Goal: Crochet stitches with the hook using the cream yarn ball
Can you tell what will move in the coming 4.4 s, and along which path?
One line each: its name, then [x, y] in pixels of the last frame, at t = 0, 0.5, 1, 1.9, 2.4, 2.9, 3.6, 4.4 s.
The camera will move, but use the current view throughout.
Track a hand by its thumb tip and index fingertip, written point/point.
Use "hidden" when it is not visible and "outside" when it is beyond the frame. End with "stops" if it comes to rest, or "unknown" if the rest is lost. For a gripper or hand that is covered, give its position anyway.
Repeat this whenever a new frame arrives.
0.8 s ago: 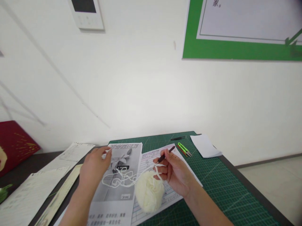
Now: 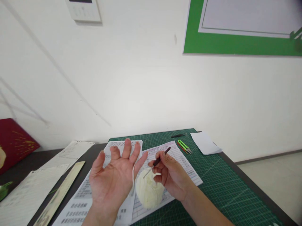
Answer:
dark-handled crochet hook: [159, 160] [158, 162] [160, 161] [165, 159] [163, 156] [163, 157] [161, 160] [160, 161]
cream yarn strand with crocheted chain: [155, 175] [151, 176] [151, 176] [160, 173] [155, 166] [153, 167] [148, 175] [148, 178]
left hand: [105, 151]/[110, 149] [148, 172]/[153, 176] [147, 168]/[144, 190] [161, 187]/[166, 160] [154, 169]/[157, 155] [152, 165]/[149, 148] [152, 170]/[151, 147] [151, 173]/[152, 149]
right hand: [161, 152]/[157, 158] [161, 154]/[156, 159] [162, 154]/[157, 160] [168, 150]/[163, 155] [166, 150]/[161, 155] [164, 153]/[160, 155] [159, 157]/[158, 159] [160, 156]/[158, 159]

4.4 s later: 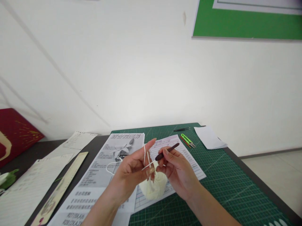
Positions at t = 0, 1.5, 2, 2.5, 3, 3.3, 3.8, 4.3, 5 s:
dark-handled crochet hook: [163, 154] [173, 152] [177, 154] [178, 157] [174, 168] [157, 169] [156, 171] [157, 172] [186, 168]
cream yarn strand with crocheted chain: [151, 172] [152, 183] [152, 183] [151, 183] [145, 173] [146, 162] [148, 161] [148, 161] [147, 166]
left hand: [154, 167]/[155, 142] [160, 182]/[166, 153] [159, 180]/[164, 152] [159, 179]/[163, 151] [152, 169]/[154, 141] [147, 160]/[146, 136] [148, 160]/[141, 136] [148, 160]/[140, 137] [148, 158]/[143, 135]
right hand: [163, 149]/[161, 153] [172, 149]/[170, 153] [174, 155]/[171, 160] [174, 158]/[169, 163] [165, 171]/[163, 170] [164, 181]/[155, 175] [162, 183]/[152, 181] [161, 182]/[153, 180] [172, 168]/[168, 162]

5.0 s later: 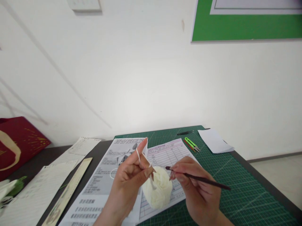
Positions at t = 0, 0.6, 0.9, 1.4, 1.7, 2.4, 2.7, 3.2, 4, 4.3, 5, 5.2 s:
dark-handled crochet hook: [193, 177] [188, 162] [184, 160] [174, 159] [174, 157] [180, 186] [175, 165] [180, 188] [178, 166] [178, 166] [179, 169] [181, 167]
cream yarn strand with crocheted chain: [152, 173] [153, 177] [154, 178] [159, 174] [157, 171] [158, 174] [158, 172] [154, 174] [146, 177] [144, 180] [143, 187] [145, 181]
left hand: [153, 165]/[146, 141] [153, 179]/[157, 147] [155, 177]/[155, 148] [161, 173]/[155, 147] [158, 169]/[153, 150] [156, 171]/[149, 142] [157, 166]/[140, 140] [153, 174]/[149, 144] [146, 177]/[148, 141] [144, 183]/[152, 144] [142, 189]/[156, 148] [144, 184]/[152, 144]
right hand: [177, 176]/[174, 171] [185, 162]/[181, 163] [185, 155]/[182, 160] [173, 157]/[168, 157] [173, 155]/[169, 155] [169, 180]/[163, 172] [167, 166]/[165, 162] [171, 183]/[165, 177] [177, 168]/[176, 164] [177, 167]/[175, 164] [180, 172]/[178, 170] [179, 172]/[178, 168]

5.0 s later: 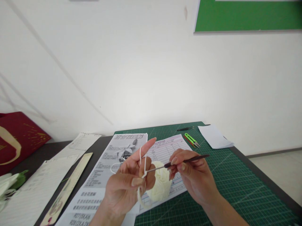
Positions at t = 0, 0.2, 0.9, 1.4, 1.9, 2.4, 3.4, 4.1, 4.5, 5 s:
dark-handled crochet hook: [179, 163] [181, 161] [180, 163] [180, 164] [181, 164] [176, 157] [184, 159] [178, 155] [175, 155] [178, 169]
cream yarn strand with crocheted chain: [142, 181] [145, 175] [147, 170] [147, 172] [147, 173] [152, 171] [155, 168] [156, 170] [157, 165] [158, 165]
left hand: [142, 183]/[156, 142] [143, 178]/[151, 139] [150, 166]/[142, 137] [150, 170]/[145, 136] [151, 171]/[143, 135] [154, 170]/[143, 140] [156, 167]/[137, 133] [159, 166]/[140, 133] [159, 162]/[136, 134] [156, 158]/[136, 138]
right hand: [180, 166]/[178, 164] [179, 165]/[178, 162] [177, 167]/[176, 165] [176, 166]/[176, 166] [178, 168]/[178, 165] [176, 155]/[173, 155] [177, 159]/[177, 155] [176, 153]/[174, 155] [173, 151]/[171, 153] [166, 169]/[166, 163]

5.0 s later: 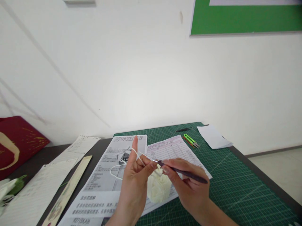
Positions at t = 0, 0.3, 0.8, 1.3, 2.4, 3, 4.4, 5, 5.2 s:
dark-handled crochet hook: [177, 170] [176, 172] [174, 177] [175, 165] [176, 159] [177, 159] [180, 162] stops
cream yarn strand with crocheted chain: [157, 166] [155, 167] [155, 164] [155, 165] [148, 168] [148, 173] [148, 182] stops
left hand: [155, 159]/[135, 140] [155, 162]/[142, 137] [155, 160]/[137, 141] [153, 162]/[139, 136] [151, 166]/[136, 136] [151, 171]/[138, 136] [150, 187]/[153, 141] [150, 186]/[154, 141] [150, 188]/[155, 142]
right hand: [165, 171]/[165, 164] [165, 173]/[164, 171] [164, 175]/[158, 166] [166, 167]/[167, 164] [174, 161]/[173, 157] [175, 162]/[174, 158] [178, 165]/[178, 163] [180, 169]/[178, 167] [182, 168]/[179, 165]

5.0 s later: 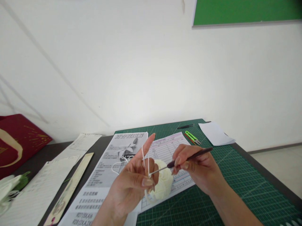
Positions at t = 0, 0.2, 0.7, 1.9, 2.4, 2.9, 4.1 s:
dark-handled crochet hook: [183, 159] [182, 160] [183, 161] [185, 159] [185, 159] [182, 152] [176, 149]
cream yarn strand with crocheted chain: [149, 180] [149, 180] [148, 180] [152, 180] [153, 180] [150, 160] [153, 161]
left hand: [151, 183]/[154, 138] [151, 185]/[156, 139] [151, 185]/[156, 139] [154, 187]/[159, 141] [156, 186]/[157, 140] [153, 160]/[144, 133] [154, 156]/[133, 131]
right hand: [181, 165]/[179, 164] [183, 165]/[180, 162] [183, 166]/[180, 165] [181, 162]/[178, 159] [185, 163]/[181, 162] [178, 155]/[176, 151] [174, 147]/[173, 146]

